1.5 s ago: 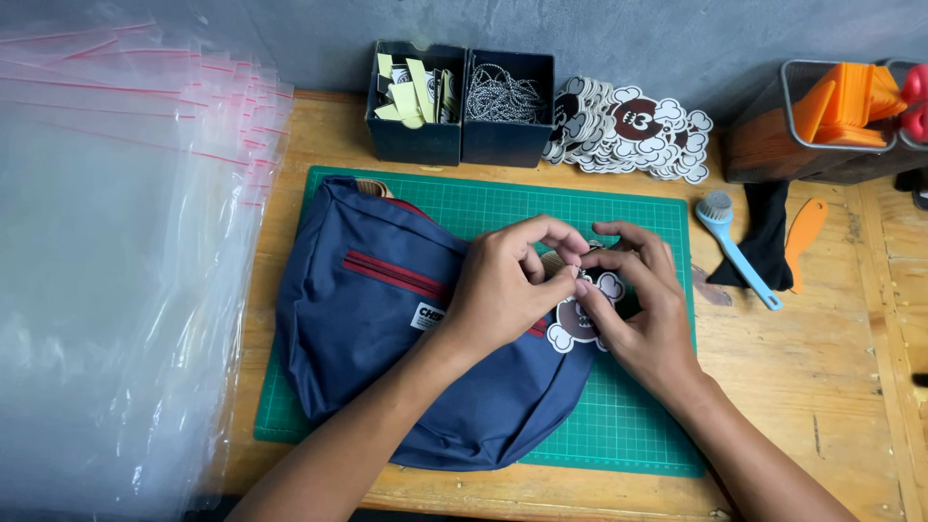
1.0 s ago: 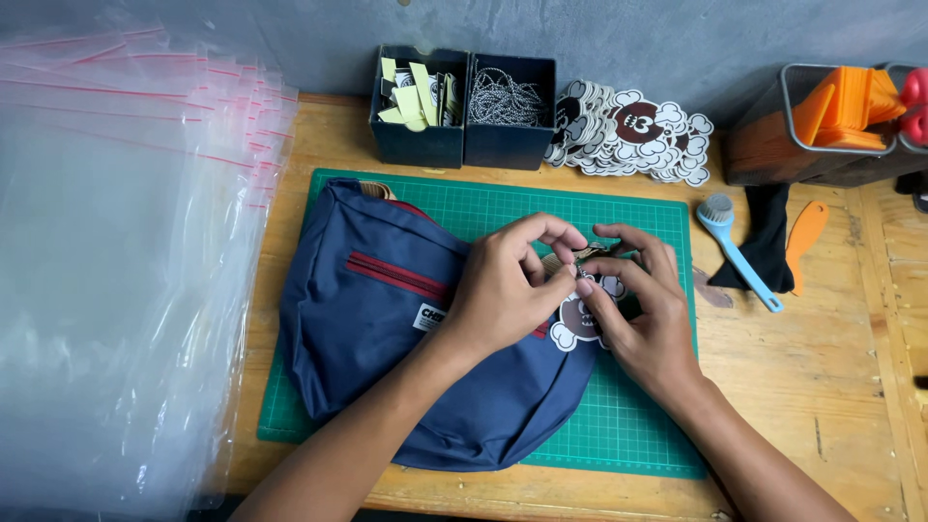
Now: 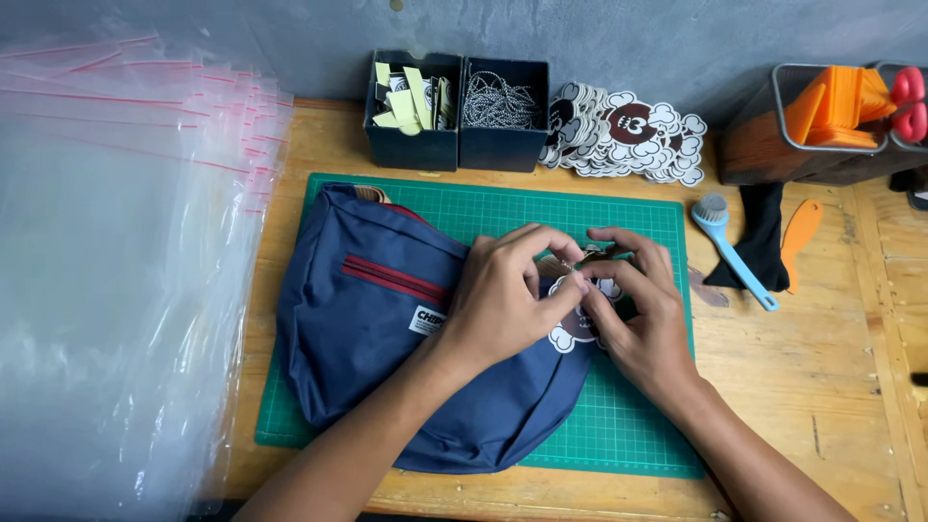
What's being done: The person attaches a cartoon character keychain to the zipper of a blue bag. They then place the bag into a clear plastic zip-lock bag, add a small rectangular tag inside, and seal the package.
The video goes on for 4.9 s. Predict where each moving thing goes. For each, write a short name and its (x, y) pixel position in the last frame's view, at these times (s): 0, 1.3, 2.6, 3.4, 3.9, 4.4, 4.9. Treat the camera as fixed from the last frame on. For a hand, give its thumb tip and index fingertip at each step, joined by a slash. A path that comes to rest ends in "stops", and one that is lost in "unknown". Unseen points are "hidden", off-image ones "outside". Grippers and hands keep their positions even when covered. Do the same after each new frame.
navy blue bag with red zipper: (426, 335) (428, 337) (471, 364) (505, 342) (503, 341) (501, 340) (494, 343)
cartoon skull keychain tag: (583, 316) (571, 319) (605, 347) (620, 292) stops
left hand: (578, 281)/(578, 263) (492, 283)/(494, 265) (481, 253)/(457, 234) (482, 238)/(448, 234) (489, 241)/(453, 249) (511, 260)/(493, 230) (495, 292)/(488, 226)
right hand: (580, 281)/(579, 276) (603, 305)/(604, 253) (604, 303)/(616, 324) (612, 259)/(617, 251) (597, 290)/(622, 212) (508, 335)/(521, 258) (499, 334)/(509, 257)

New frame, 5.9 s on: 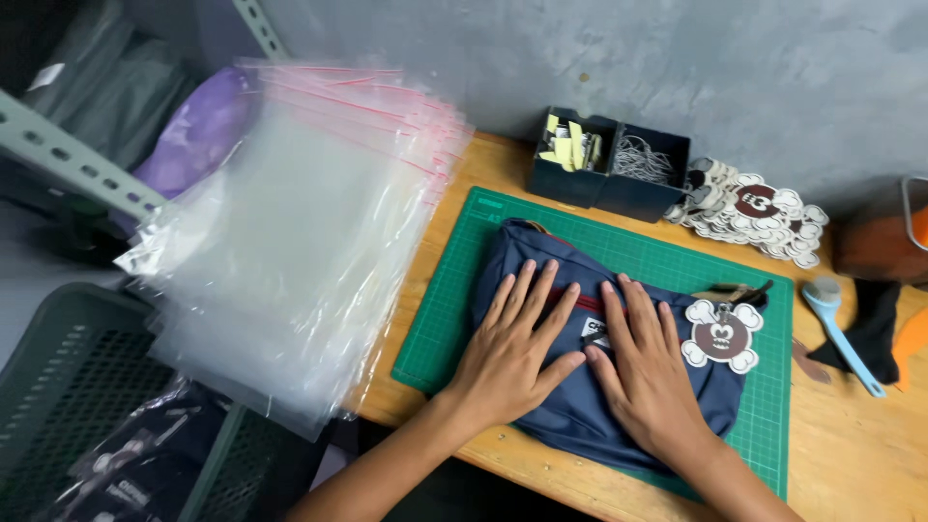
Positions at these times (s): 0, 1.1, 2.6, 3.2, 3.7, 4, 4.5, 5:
clear plastic zip-lock bag: hidden (320, 240) (576, 238) (561, 270) (572, 260) (565, 260) (549, 236) (435, 196)
left hand: (583, 357)/(580, 285) (361, 225)/(362, 216) (626, 314)/(624, 334) (670, 309)/(642, 289) (651, 302)/(640, 299) (604, 260)/(609, 265) (594, 275)/(609, 246) (442, 194)/(465, 152)
right hand: (589, 351)/(601, 287) (424, 295)/(423, 261) (657, 296)/(665, 324) (625, 325)/(642, 351) (626, 318)/(619, 343) (635, 310)/(625, 339) (604, 289)/(602, 315) (579, 269)/(594, 260)

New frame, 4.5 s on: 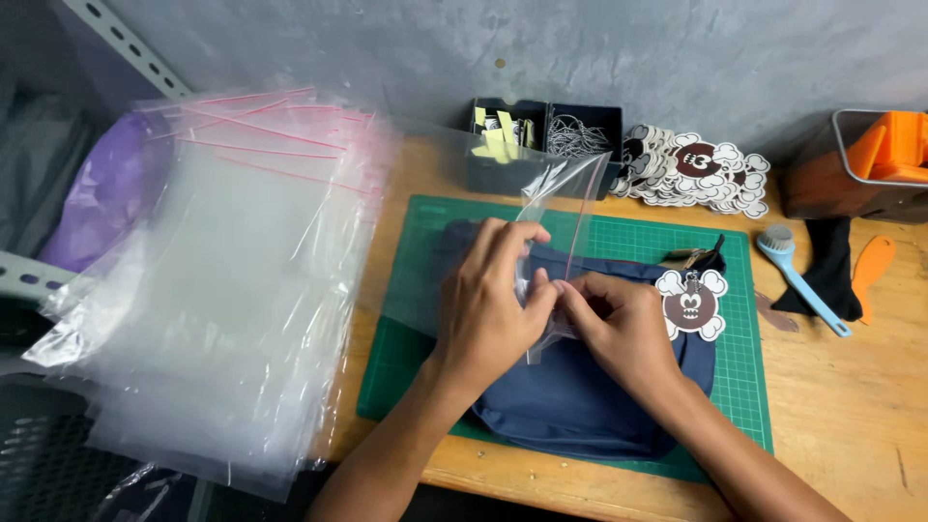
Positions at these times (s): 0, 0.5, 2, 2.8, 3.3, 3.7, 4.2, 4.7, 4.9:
navy blue bag with red zipper: (573, 341) (560, 343) (614, 294) (608, 289) (604, 289) (609, 297) (609, 308) (612, 370) (610, 367)
clear plastic zip-lock bag: (486, 239) (352, 220) (429, 264) (423, 257) (423, 248) (414, 262) (413, 261) (442, 239) (433, 239)
left hand: (537, 275)/(544, 242) (360, 216)/(374, 168) (546, 309)/(537, 237) (540, 301)/(535, 239) (528, 303)/(527, 245) (524, 276)/(513, 282) (528, 281)/(508, 286) (501, 268)/(525, 235) (483, 245)/(498, 215)
right hand: (556, 283)/(559, 311) (528, 266)/(545, 251) (574, 215)/(569, 156) (590, 237)/(569, 164) (579, 202)/(587, 155) (599, 194)/(597, 173) (578, 211)/(583, 216) (550, 281)/(546, 295) (549, 278)/(535, 287)

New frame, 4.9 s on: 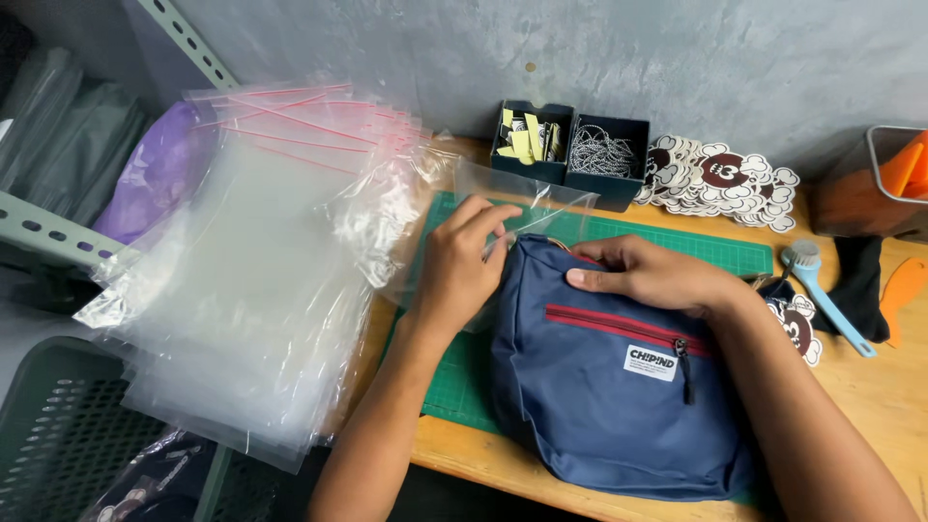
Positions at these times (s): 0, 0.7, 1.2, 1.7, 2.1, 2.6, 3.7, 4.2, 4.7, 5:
navy blue bag with red zipper: (624, 367) (616, 361) (591, 330) (585, 338) (586, 343) (583, 338) (558, 328) (561, 337) (535, 310) (527, 311)
clear plastic zip-lock bag: (457, 232) (460, 247) (460, 251) (459, 260) (466, 259) (465, 261) (464, 257) (475, 256) (467, 235) (465, 247)
left hand: (505, 241)/(521, 212) (464, 350)/(475, 305) (449, 366)/(455, 342) (450, 375)/(490, 350) (483, 366)/(488, 354) (462, 366)/(464, 357) (520, 379)/(508, 351) (500, 368)/(499, 342) (570, 427)/(492, 318) (557, 412)/(511, 346)
right hand: (567, 276)/(553, 285) (567, 261)/(573, 272) (571, 224)/(561, 217) (550, 237)/(556, 232) (554, 234)/(593, 254) (509, 455)/(538, 389) (561, 262)/(565, 254) (568, 283)/(570, 265) (569, 335)/(550, 213) (580, 348)/(543, 232)

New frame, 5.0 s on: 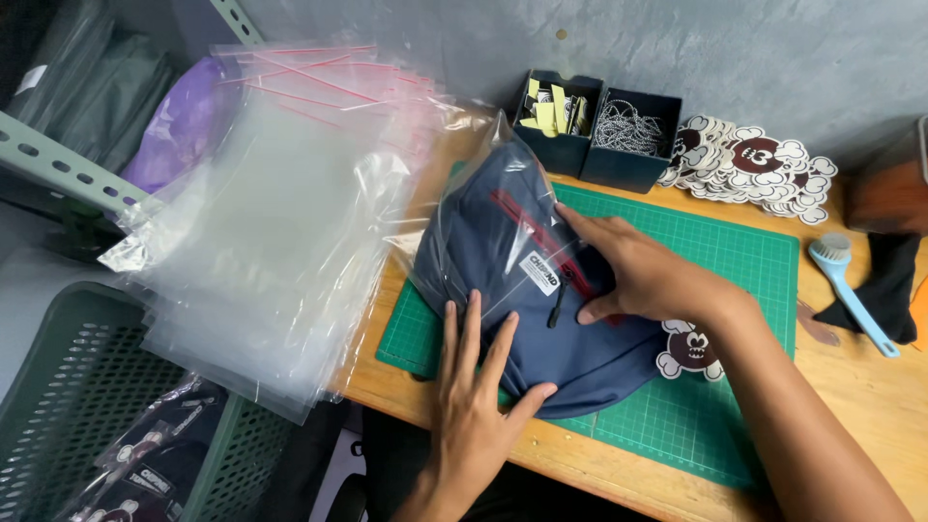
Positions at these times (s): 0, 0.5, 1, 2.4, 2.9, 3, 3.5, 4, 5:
navy blue bag with red zipper: (534, 283) (521, 270) (519, 269) (505, 262) (506, 264) (505, 259) (506, 258) (500, 252) (521, 247)
cartoon skull keychain tag: (693, 348) (693, 348) (693, 348) (693, 348) (693, 348) (693, 348) (667, 331) (698, 316) hidden
clear plastic zip-lock bag: (476, 215) (478, 213) (474, 222) (483, 238) (494, 250) (493, 248) (500, 246) (490, 240) (523, 243)
left hand: (555, 384)/(514, 315) (558, 396)/(516, 345) (551, 390)/(516, 349) (497, 376)/(512, 364) (513, 388)/(527, 381) (523, 389)/(543, 379) (604, 303)/(608, 308) (597, 239)/(602, 241) (678, 271)/(671, 280)
right hand: (584, 325)/(557, 206) (564, 264)/(578, 240) (575, 260)/(576, 239) (606, 272)/(619, 278) (593, 271)/(607, 262) (589, 257)/(615, 253) (668, 313)/(669, 274) (632, 312)/(644, 259) (634, 297)/(634, 316)

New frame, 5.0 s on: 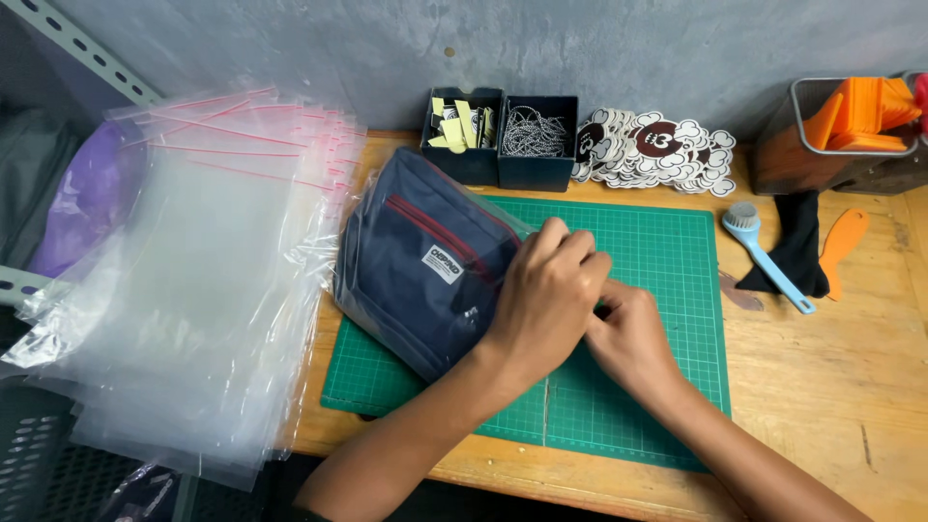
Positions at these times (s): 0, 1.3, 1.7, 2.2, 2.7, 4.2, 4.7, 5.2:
navy blue bag with red zipper: (447, 268) (436, 264) (437, 262) (439, 260) (438, 247) (449, 260) (454, 272) (454, 272)
cartoon skull keychain tag: hidden (536, 277) (536, 269) (537, 260) (531, 237) (549, 249) stops
clear plastic zip-lock bag: (447, 264) (443, 268) (445, 266) (448, 265) (452, 259) (463, 275) (467, 280) (452, 280)
left hand: (594, 269)/(588, 280) (526, 295)/(509, 298) (558, 318)/(530, 307) (558, 316)/(548, 283) (536, 285)/(534, 271) (576, 302)/(579, 221) (481, 187)/(482, 168) (443, 182)/(431, 146)
right hand: (567, 297)/(570, 315) (562, 309)/(562, 295) (555, 297)/(577, 309) (584, 281)/(590, 298) (595, 266)/(586, 267) (581, 256)/(595, 254) (603, 264)/(603, 270) (479, 115)/(475, 110)

